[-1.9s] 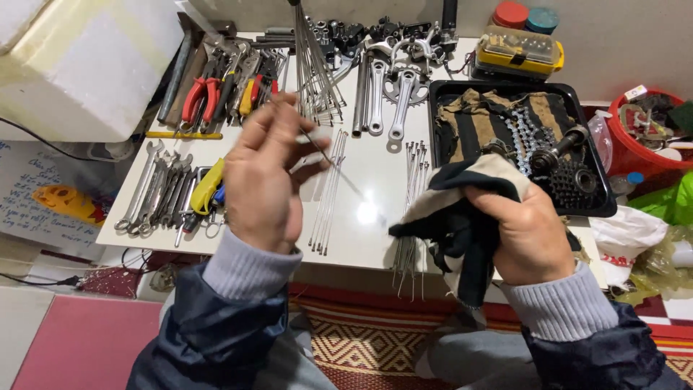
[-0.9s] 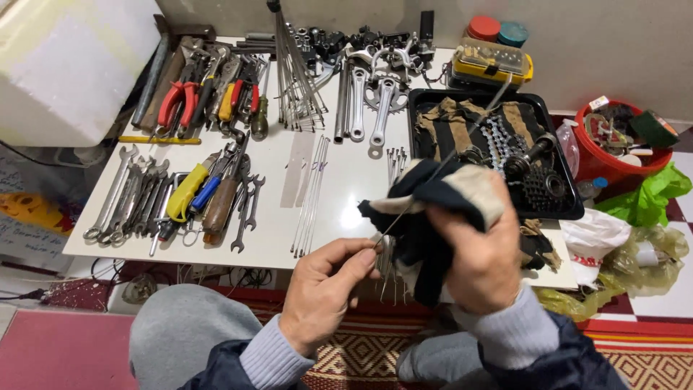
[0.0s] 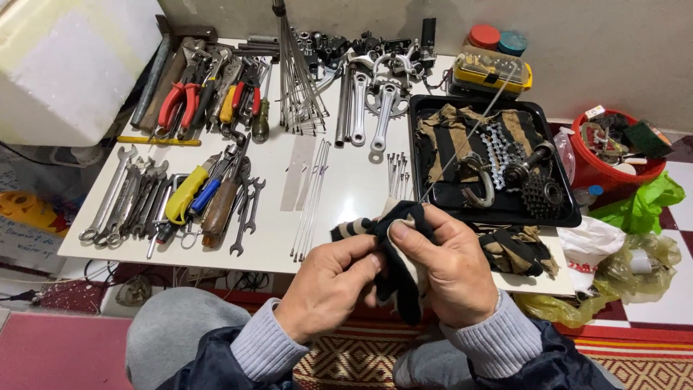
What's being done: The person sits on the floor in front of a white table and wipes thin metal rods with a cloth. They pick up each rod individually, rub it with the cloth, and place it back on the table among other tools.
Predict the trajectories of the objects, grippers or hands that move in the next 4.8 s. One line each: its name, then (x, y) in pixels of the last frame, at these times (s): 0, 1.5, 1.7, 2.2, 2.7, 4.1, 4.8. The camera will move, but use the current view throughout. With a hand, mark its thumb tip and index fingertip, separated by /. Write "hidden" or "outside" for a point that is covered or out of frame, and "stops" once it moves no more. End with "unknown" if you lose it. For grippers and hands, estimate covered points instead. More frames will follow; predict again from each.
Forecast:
black and cream striped cloth: (398, 255) (466, 217) (421, 240) (455, 220) (405, 263) (457, 220) (388, 265)
thin metal spoke: (450, 160) (447, 220) (443, 194) (442, 222) (440, 170) (436, 223) (391, 203)
left hand: (376, 265)/(394, 260) (378, 305)/(388, 290) (380, 291)/(391, 275) (373, 304)/(387, 295) (376, 275)/(390, 269) (372, 300)/(384, 284) (377, 224)/(388, 204)
right hand: (400, 230)/(393, 224) (497, 165)/(486, 165) (438, 201)/(426, 190) (492, 164)/(482, 166) (409, 224)/(400, 226) (483, 173)/(469, 162) (381, 250)/(369, 242)

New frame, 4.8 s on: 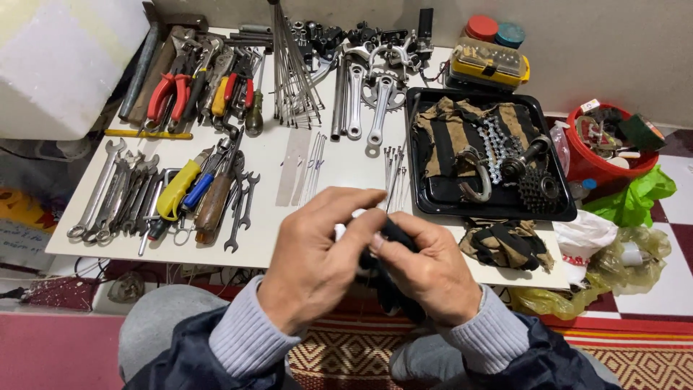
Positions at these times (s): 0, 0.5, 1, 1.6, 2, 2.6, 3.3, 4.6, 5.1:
black and cream striped cloth: (384, 260) (359, 276) (353, 283) (339, 304) (360, 272) (353, 270) (364, 260) (407, 237) (434, 223)
thin metal spoke: (388, 197) (373, 184) (357, 195) (324, 199) (356, 185) (339, 177) (361, 176) (436, 178) (426, 207)
left hand: (373, 218)/(385, 198) (376, 207)/(380, 185) (366, 207)/(362, 191) (322, 163)/(325, 149) (367, 214)/(357, 209) (347, 190)/(346, 184) (362, 205)/(372, 195) (375, 268)/(388, 251) (378, 285)/(377, 274)
right hand: (377, 244)/(365, 237) (357, 272)/(351, 274) (349, 277)/(351, 284) (339, 291)/(330, 295) (359, 268)/(353, 271) (349, 263)/(342, 267) (362, 252)/(361, 260) (421, 196)/(412, 190) (456, 175)/(447, 169)

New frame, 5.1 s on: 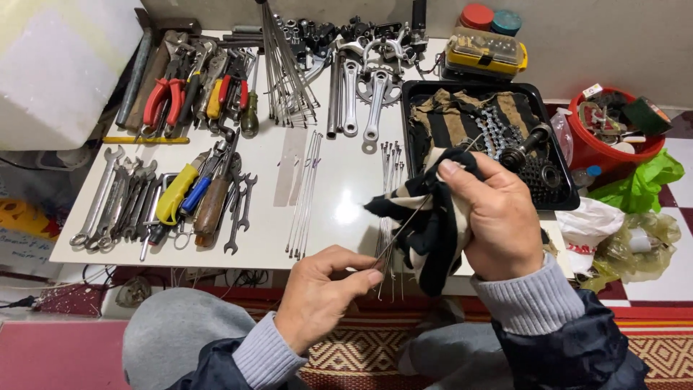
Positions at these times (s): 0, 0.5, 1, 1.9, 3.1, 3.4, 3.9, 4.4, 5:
black and cream striped cloth: (431, 217) (446, 216) (400, 249) (396, 250) (400, 251) (425, 224) (474, 221) (449, 233) (443, 238)
thin metal spoke: (423, 202) (430, 219) (411, 200) (436, 163) (460, 143) (456, 171) (303, 201) (284, 191) (284, 193)
left hand: (376, 281)/(376, 269) (373, 302)/(383, 293) (371, 287)/(385, 284) (372, 265)/(385, 261) (374, 254)/(384, 258) (382, 286)/(383, 279) (288, 259)/(290, 256) (268, 242)/(263, 243) (314, 247)/(305, 249)
right hand: (451, 168)/(442, 162) (473, 162)/(460, 161) (406, 206)/(396, 208) (405, 213)/(393, 205) (414, 211)/(406, 207) (450, 176)/(441, 172) (483, 185)/(484, 170) (430, 236)/(429, 219) (434, 257)/(447, 218)

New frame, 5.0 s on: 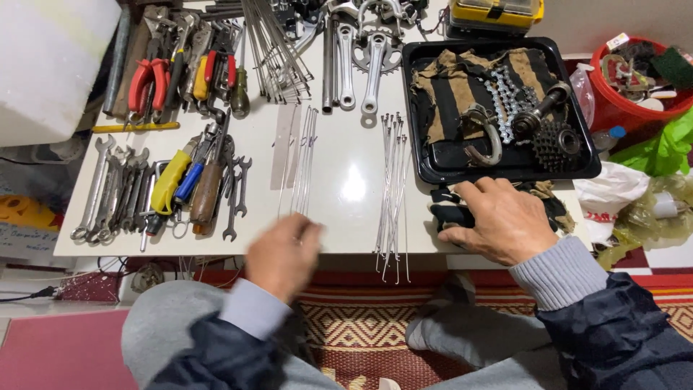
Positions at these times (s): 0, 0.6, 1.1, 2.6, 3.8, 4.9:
black and cream striped cloth: (455, 214) (455, 213) (456, 210) (480, 141) (538, 115) (502, 133)
thin metal spoke: hidden hidden (383, 207) (491, 92) (504, 145) (484, 114)
left hand: (317, 229)/(309, 231) (388, 243)/(368, 241) (374, 238)/(367, 249) (428, 203)/(429, 203) (438, 228)/(453, 223) (401, 186)/(406, 187)
right hand: (445, 235)/(459, 193) (450, 235)/(457, 202) (456, 210)/(458, 203) (502, 84)/(500, 85) (593, 48)/(585, 45) (520, 85)/(524, 86)

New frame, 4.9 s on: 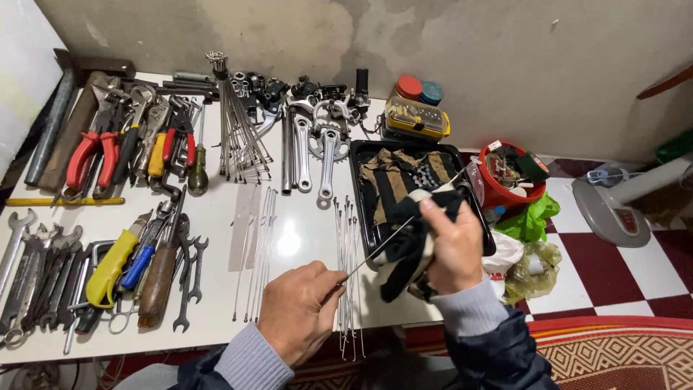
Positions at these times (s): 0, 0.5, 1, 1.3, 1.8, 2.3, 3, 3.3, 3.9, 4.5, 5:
black and cream striped cloth: (417, 241) (399, 239) (408, 246) (363, 270) (433, 234) (374, 267) (426, 239) (410, 244) stops
thin metal spoke: (403, 225) (410, 218) (413, 217) (394, 202) (409, 241) (393, 208) (407, 245) (397, 243) (379, 263) (381, 285) (377, 284)
left hand: (338, 285)/(342, 286) (347, 297)/(360, 294) (355, 292)/(359, 285) (352, 280)/(359, 283) (359, 307)/(356, 308) (353, 291)/(365, 274) (368, 302)/(365, 295) (365, 288)/(364, 287) (362, 287)/(372, 292) (369, 303)/(378, 304) (368, 310)/(367, 306)
right hand: (427, 205)/(429, 205) (419, 210)/(421, 205) (413, 218)/(412, 213) (369, 247)/(371, 247) (452, 197)/(454, 193) (374, 244)/(374, 234) (449, 204)/(453, 195) (432, 207)/(439, 210) (449, 200)/(423, 195) (438, 209)/(427, 196) (440, 212)/(438, 206)

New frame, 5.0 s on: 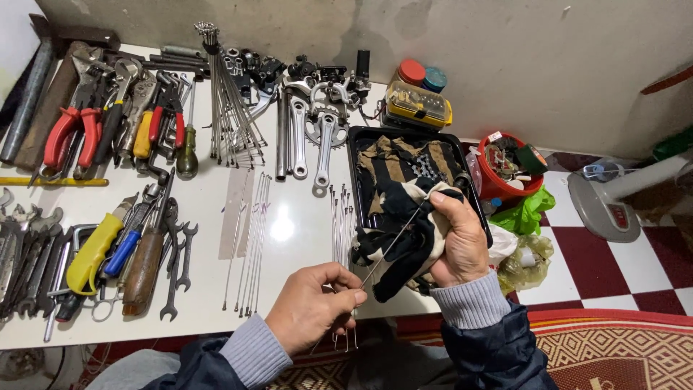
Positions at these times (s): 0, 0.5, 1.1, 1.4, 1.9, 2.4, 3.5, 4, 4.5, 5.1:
black and cream striped cloth: (403, 236) (401, 236) (399, 240) (396, 242) (377, 242) (389, 245) (365, 280) (396, 248) (362, 246) (350, 236)
thin metal spoke: (371, 273) (371, 278) (369, 284) (362, 288) (357, 282) (365, 286) (334, 299) (353, 285) (336, 218) (289, 195)
left hand: (361, 300)/(360, 295) (364, 309)/(359, 300) (365, 306)/(367, 305) (363, 309)/(356, 306) (360, 299)/(359, 294) (361, 309)/(362, 303) (347, 288)/(343, 283) (350, 289)/(352, 288) (355, 243)/(344, 241) (310, 213)/(311, 214)
right hand: (440, 200)/(438, 194) (434, 200)/(428, 194) (431, 205)/(428, 197) (423, 207)/(421, 200) (396, 209)/(396, 213) (414, 205)/(409, 207) (355, 247)/(351, 245) (422, 194)/(408, 194) (384, 206)/(376, 211) (393, 197)/(379, 203)

